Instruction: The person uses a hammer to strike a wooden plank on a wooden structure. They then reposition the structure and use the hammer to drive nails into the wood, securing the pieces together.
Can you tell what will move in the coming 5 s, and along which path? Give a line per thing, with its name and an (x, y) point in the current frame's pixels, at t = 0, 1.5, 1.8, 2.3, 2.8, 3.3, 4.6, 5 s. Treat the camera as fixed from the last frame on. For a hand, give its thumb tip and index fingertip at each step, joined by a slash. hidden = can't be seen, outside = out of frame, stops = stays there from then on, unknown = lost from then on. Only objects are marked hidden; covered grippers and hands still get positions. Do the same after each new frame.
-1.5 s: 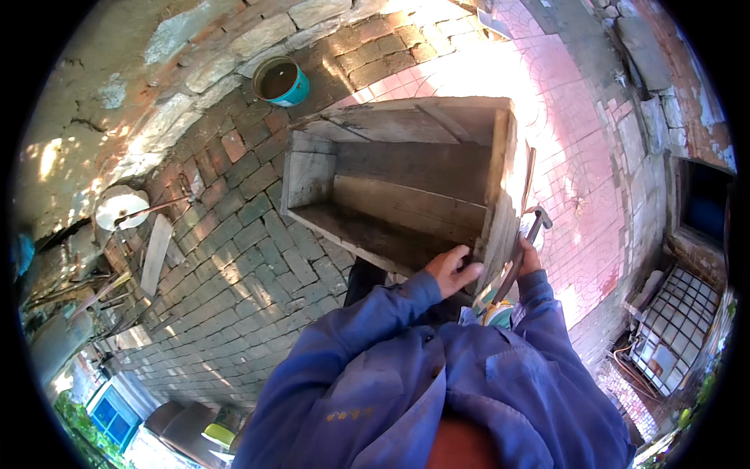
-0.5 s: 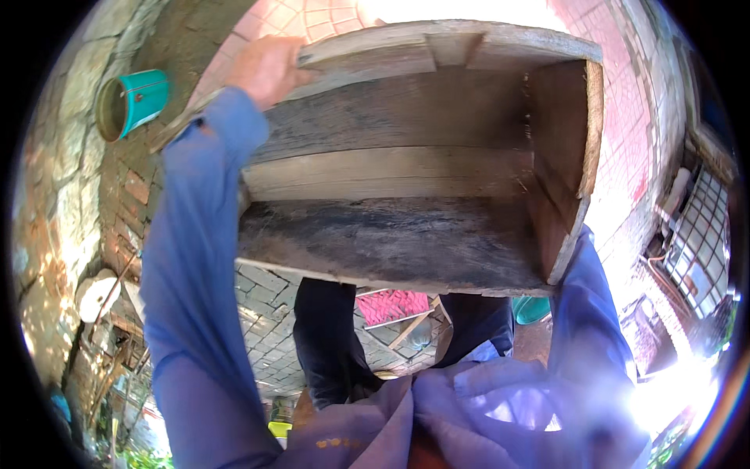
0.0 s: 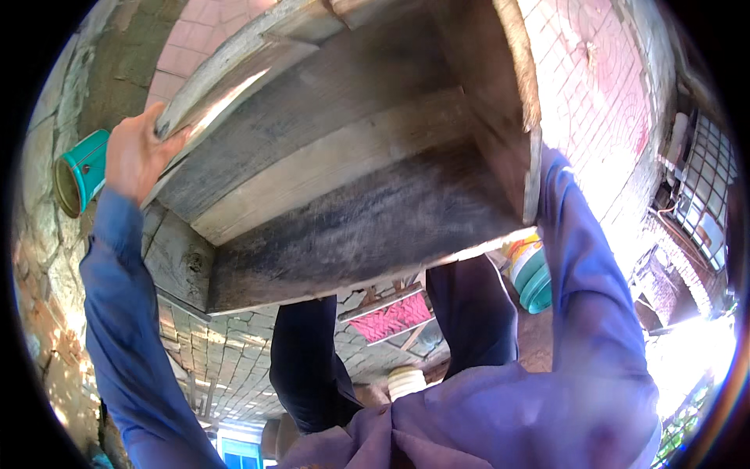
weathered wooden box: (346, 164) (276, 210) (276, 210) (297, 177) (275, 217) (253, 208) (256, 191) (252, 209)
narrow wooden strip: hidden hidden hidden hidden hidden (420, 160) (377, 76) (414, 94)
left hand: (180, 130)/(165, 107) (364, 445)/(355, 441) (308, 321)/(292, 301) (287, 260)/(291, 229) (268, 277)/(274, 249) (234, 297)/(237, 269) (398, 214)/(380, 194) (400, 202)/(377, 184)
right hand: (508, 113)/(498, 115) (500, 407)/(497, 400) (473, 260)/(467, 250) (482, 117)/(476, 109) (473, 125)/(469, 121) (374, 187)/(376, 182) (426, 132)/(429, 124) (448, 126)/(436, 133)

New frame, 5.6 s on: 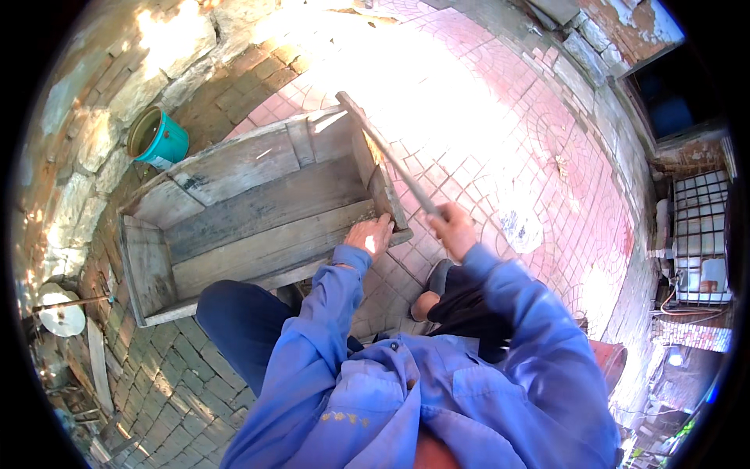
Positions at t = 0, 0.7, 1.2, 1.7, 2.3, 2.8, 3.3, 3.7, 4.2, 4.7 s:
weathered wooden box: (264, 220) (250, 210) stops
narrow wooden strip: (396, 162) (380, 191) (379, 181) (376, 177) (378, 186) (376, 188) (376, 189) (375, 186) (375, 186) (348, 199)
left hand: (394, 228)/(385, 226) (387, 190)/(371, 189) (382, 191)/(364, 186) (342, 104)/(334, 95) (344, 103)/(348, 101) (340, 101)/(342, 98) (369, 143)/(345, 134) (366, 148)/(350, 140) (365, 146)/(344, 139) (356, 150)/(334, 140)
right hand: (429, 217)/(437, 212) (399, 258)/(410, 251) (396, 262)/(406, 254) (399, 262)/(404, 257) (403, 262)/(404, 263) (405, 262)/(403, 244) (404, 258)/(402, 240) (405, 256)/(402, 237) (406, 254)/(404, 236) (527, 240)/(525, 241)

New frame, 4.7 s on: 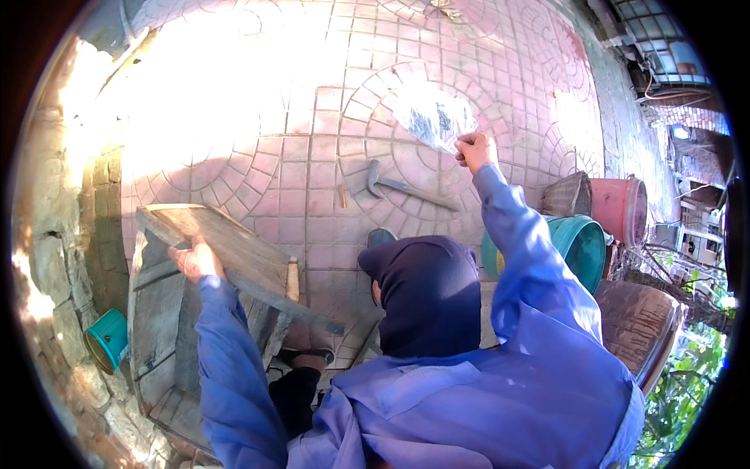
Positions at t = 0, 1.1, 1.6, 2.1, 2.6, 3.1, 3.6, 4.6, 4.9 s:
narrow wooden strip: (232, 278) (224, 300) (226, 286) (237, 275) (244, 274) (237, 252) stops
clear plastic bag of nails: (434, 117) (433, 125) (431, 123) (431, 120) (428, 119) hidden hidden (406, 120) (406, 120)
small metal nail: hidden hidden hidden hidden hidden (375, 175) (303, 317) (141, 213) (141, 210)
left hand: (193, 236)/(173, 244) (187, 240)/(176, 245) (189, 232)/(179, 243) (196, 229)/(184, 238) (184, 225)/(178, 239) (279, 243)/(273, 229) (311, 330)/(302, 325) (136, 216)/(139, 212) (138, 215)/(140, 212)
right hand: (455, 144)/(454, 143) (434, 136)/(431, 136) (460, 127)/(458, 128) (463, 116)/(464, 120) (446, 114)/(449, 111) (394, 187)/(398, 186) (336, 331)/(339, 315) (427, 194)/(427, 182) (421, 200)/(427, 188)

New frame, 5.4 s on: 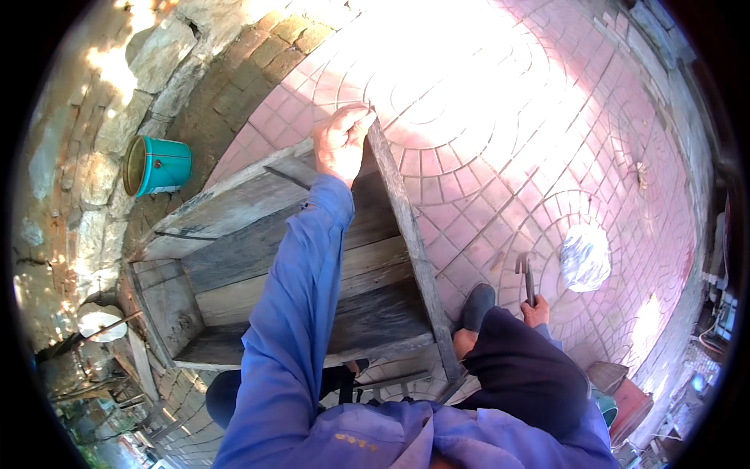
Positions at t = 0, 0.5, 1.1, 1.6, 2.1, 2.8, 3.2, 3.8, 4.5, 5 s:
claw hammer: (529, 281) (437, 133) (417, 117) (463, 121) (389, 97) (369, 100) (369, 100) (375, 102) (379, 96) (388, 92)
narrow wooden strip: (414, 240) (414, 240) (414, 240) (424, 246) (406, 248) (396, 250) (403, 246) (410, 244) (413, 244) (416, 242)
left hand: (370, 118)/(366, 111) (373, 120)/(371, 113) (375, 121)/(372, 117) (410, 174)/(371, 166) (397, 187)/(371, 186) (392, 188)/(360, 183) (396, 180)/(371, 184) (401, 182)/(378, 185) (404, 183)/(382, 185) (409, 178)/(385, 182)
right hand: (523, 300)/(528, 300) (470, 198)/(463, 169) (446, 171)/(441, 128) (471, 195)/(475, 186) (389, 128)/(371, 110) (375, 130)/(361, 113) (374, 128)/(364, 112) (377, 130)/(367, 113) (383, 129)/(375, 116) (395, 123)/(382, 106)

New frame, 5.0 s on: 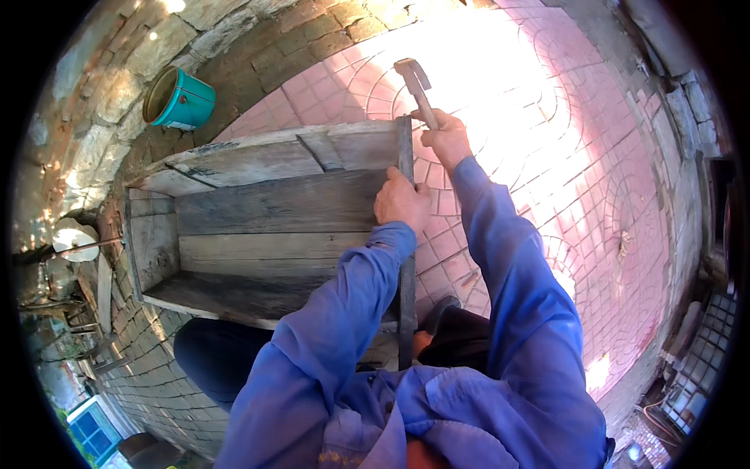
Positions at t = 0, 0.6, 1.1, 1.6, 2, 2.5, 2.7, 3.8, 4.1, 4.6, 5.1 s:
claw hammer: (424, 106) (447, 143) (470, 166) (455, 196) (455, 189) (454, 143) (487, 101) (492, 101) (458, 116) (488, 101) (492, 94)
right hand: (422, 134)/(415, 116) (462, 168)/(466, 191) (473, 159)/(458, 179) (459, 179)/(444, 196) (460, 179)/(448, 201) (459, 160)/(474, 182) (492, 150)/(486, 168) (473, 142)/(473, 161) (471, 155)/(474, 177) (498, 145)/(487, 170) (504, 141)/(490, 168)

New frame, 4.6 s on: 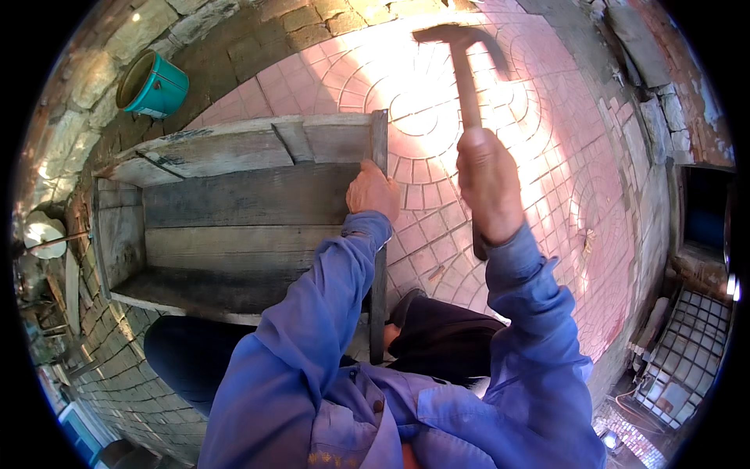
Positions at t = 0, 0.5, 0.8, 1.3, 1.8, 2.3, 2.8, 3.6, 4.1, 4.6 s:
weathered wooden box: (244, 223) (244, 223) (244, 223) (244, 223) (244, 223) (244, 223) (244, 223) (244, 223) (244, 223) (251, 238)
claw hammer: (469, 100) (474, 93) (424, 147) (405, 147) (412, 147) (490, 123) (521, 104) (497, 56) (460, 117) (448, 285)
narrow wooden strip: (381, 237) (380, 237) (379, 236) (378, 238) (380, 239) (381, 235) (380, 237) (396, 236) (397, 240) (377, 248)
left hand: (388, 177)/(372, 174) (388, 178)/(371, 174) (387, 179)/(370, 175) (387, 180)/(370, 175) (387, 177)/(369, 173) (388, 180)/(370, 177) (387, 180)/(370, 176) (404, 186)/(384, 180) (406, 184)/(384, 177) (385, 276)/(365, 276)
right hand: (476, 141)/(463, 165) (482, 138)/(466, 162) (423, 154)/(430, 176) (410, 167)/(418, 177) (420, 148)/(426, 169) (484, 143)/(464, 155) (471, 143)/(459, 155) (477, 77)/(487, 81) (476, 150)/(480, 144) (442, 301)/(449, 302)

